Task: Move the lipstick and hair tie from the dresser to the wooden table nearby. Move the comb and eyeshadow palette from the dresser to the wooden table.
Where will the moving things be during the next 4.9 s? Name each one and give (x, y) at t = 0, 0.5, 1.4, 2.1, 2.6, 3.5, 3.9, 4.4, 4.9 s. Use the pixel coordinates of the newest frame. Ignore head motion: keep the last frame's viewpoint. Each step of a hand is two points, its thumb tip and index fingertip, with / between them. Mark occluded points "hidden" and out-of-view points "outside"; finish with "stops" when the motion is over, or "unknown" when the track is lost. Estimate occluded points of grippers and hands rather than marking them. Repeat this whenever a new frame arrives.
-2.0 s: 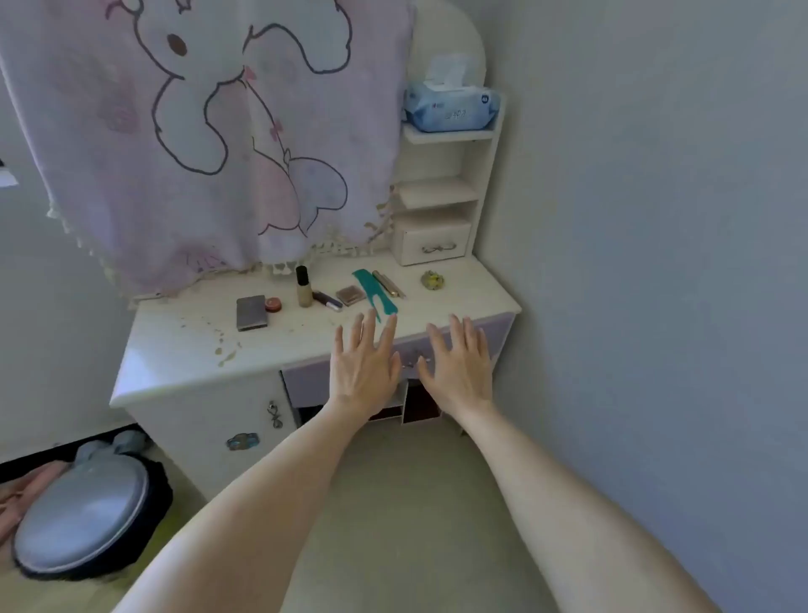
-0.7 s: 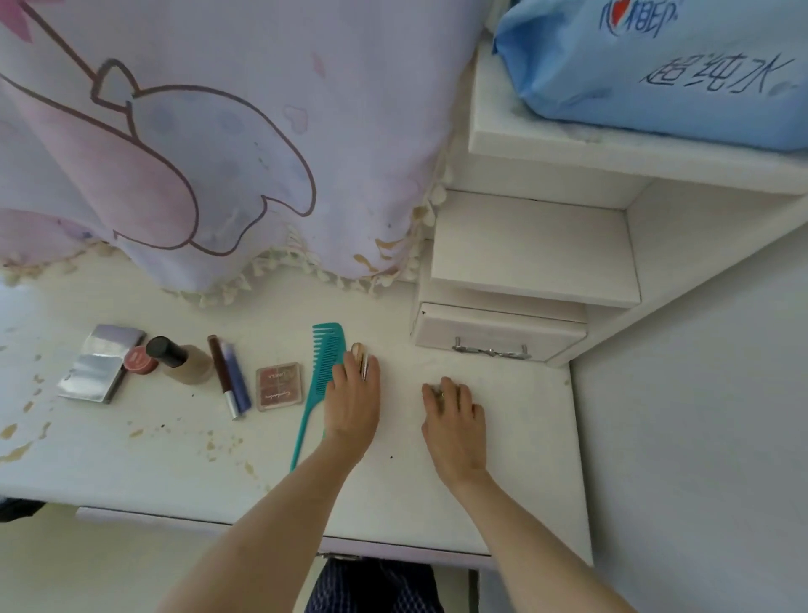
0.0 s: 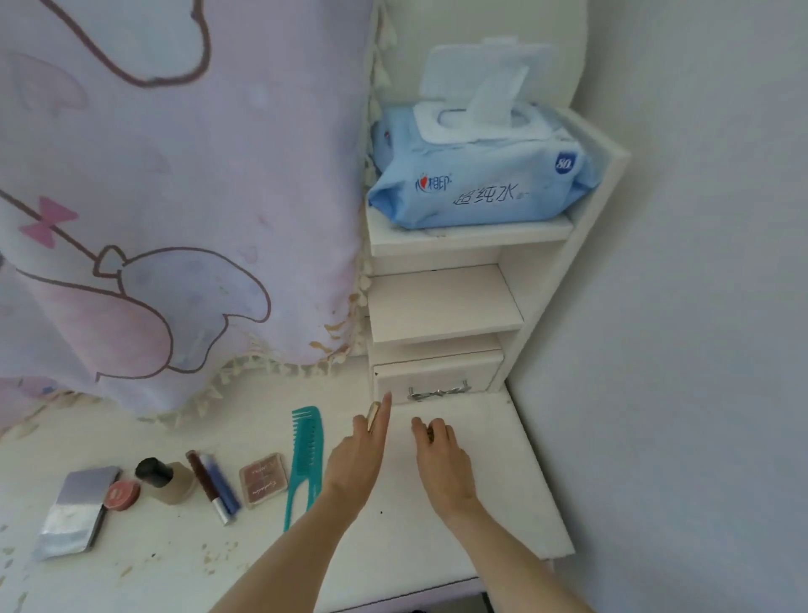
gold and white lipstick tubes: (372, 415) outside hidden hidden hidden hidden hidden hidden hidden
left hand: (363, 444)/(380, 389) outside unknown
right hand: (429, 485)/(419, 439) outside unknown

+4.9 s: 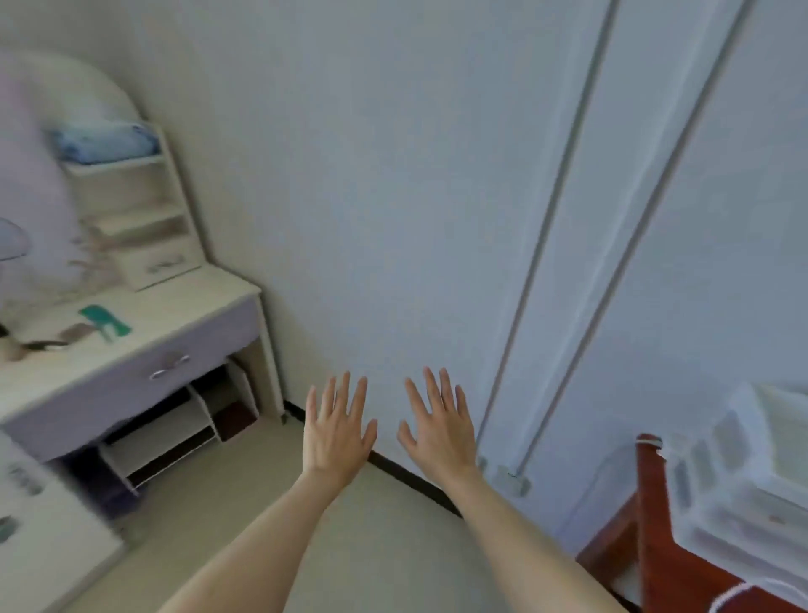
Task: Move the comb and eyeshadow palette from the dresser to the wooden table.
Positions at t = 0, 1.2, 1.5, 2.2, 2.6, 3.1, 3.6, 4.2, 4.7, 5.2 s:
pair of teal combs: (105, 322) (105, 322) (105, 322) (92, 320) (91, 314) (145, 279) (258, 308) (408, 560) outside outside
square eyeshadow palette: (76, 332) (76, 332) (76, 332) (77, 328) (70, 322) (108, 285) (213, 312) (353, 506) outside outside
left hand: (375, 423)/(360, 393) (63, 353)/(31, 342) (64, 336)/(42, 326) (87, 349)/(66, 339) (89, 344)/(64, 334) (127, 296)/(116, 291) (229, 330)/(244, 311) (343, 550)/(385, 516) outside outside
right hand: (404, 422)/(410, 389) (78, 339)/(71, 314) (82, 334)/(81, 316) (108, 326)/(114, 315) (111, 316)/(115, 315) (150, 298)/(161, 290) (246, 347)/(256, 341) (397, 595)/outside outside outside

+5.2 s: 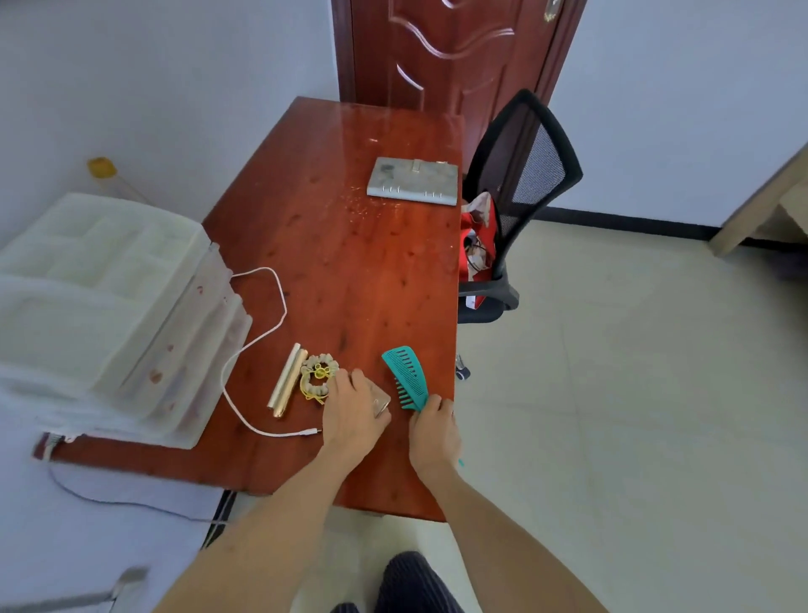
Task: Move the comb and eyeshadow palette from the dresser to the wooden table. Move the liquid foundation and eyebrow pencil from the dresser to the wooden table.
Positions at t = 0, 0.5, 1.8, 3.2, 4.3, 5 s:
pair of teal combs: (409, 382) (399, 361) (415, 375) (399, 365) stops
square eyeshadow palette: (375, 399) (376, 373) (361, 379) stops
left hand: (386, 407)/(361, 377) (389, 374)/(360, 356) (369, 392)/(361, 359) outside unknown
right hand: (418, 407)/(427, 401) (402, 379)/(417, 371) (399, 391)/(420, 376) outside/(118, 606) unknown

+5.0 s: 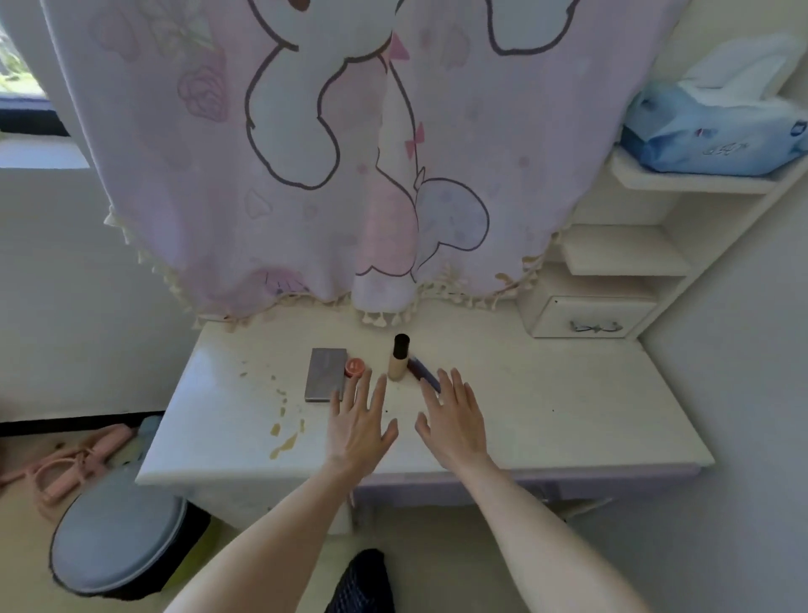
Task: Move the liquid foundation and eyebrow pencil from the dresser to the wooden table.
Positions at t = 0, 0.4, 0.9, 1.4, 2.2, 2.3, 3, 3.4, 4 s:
foundation bottle with black cap: (399, 358) (400, 357) (405, 350) (516, 356) hidden hidden hidden hidden hidden
blue and brown eyebrow pencils: (423, 373) (415, 369) (417, 359) (544, 367) hidden hidden hidden hidden hidden
left hand: (394, 423)/(376, 394) (406, 375)/(386, 347) (410, 361)/(404, 345) (510, 370)/(510, 360) unknown
right hand: (418, 417)/(424, 384) (416, 406)/(425, 373) (428, 386)/(432, 372) (550, 376)/(555, 383) unknown

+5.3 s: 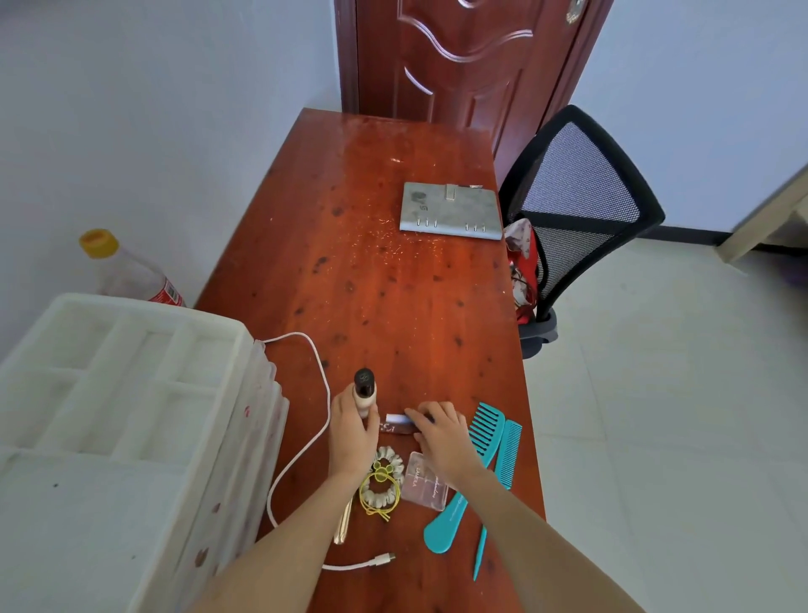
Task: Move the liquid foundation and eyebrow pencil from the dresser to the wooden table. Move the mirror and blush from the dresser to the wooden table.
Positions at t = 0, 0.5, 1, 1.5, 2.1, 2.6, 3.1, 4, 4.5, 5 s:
left hand: (373, 404)/(365, 387) (372, 427)/(346, 391) (402, 510)/(375, 474) outside unknown
right hand: (418, 436)/(410, 412) (404, 441)/(400, 424) (407, 490)/(395, 445) outside unknown

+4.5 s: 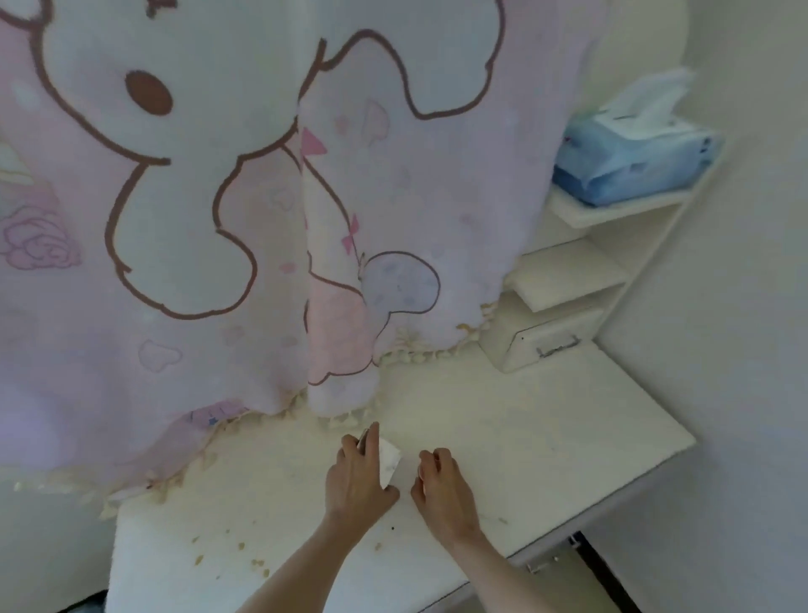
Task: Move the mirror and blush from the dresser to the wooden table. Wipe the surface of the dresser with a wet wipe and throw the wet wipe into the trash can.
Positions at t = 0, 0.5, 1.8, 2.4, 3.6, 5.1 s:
silver rectangular compact mirror: (383, 460) outside hidden hidden hidden hidden
small round pink blush pot: (423, 465) outside hidden hidden hidden hidden
left hand: (393, 487)/(372, 423) outside unknown
right hand: (417, 501)/(419, 480) outside unknown

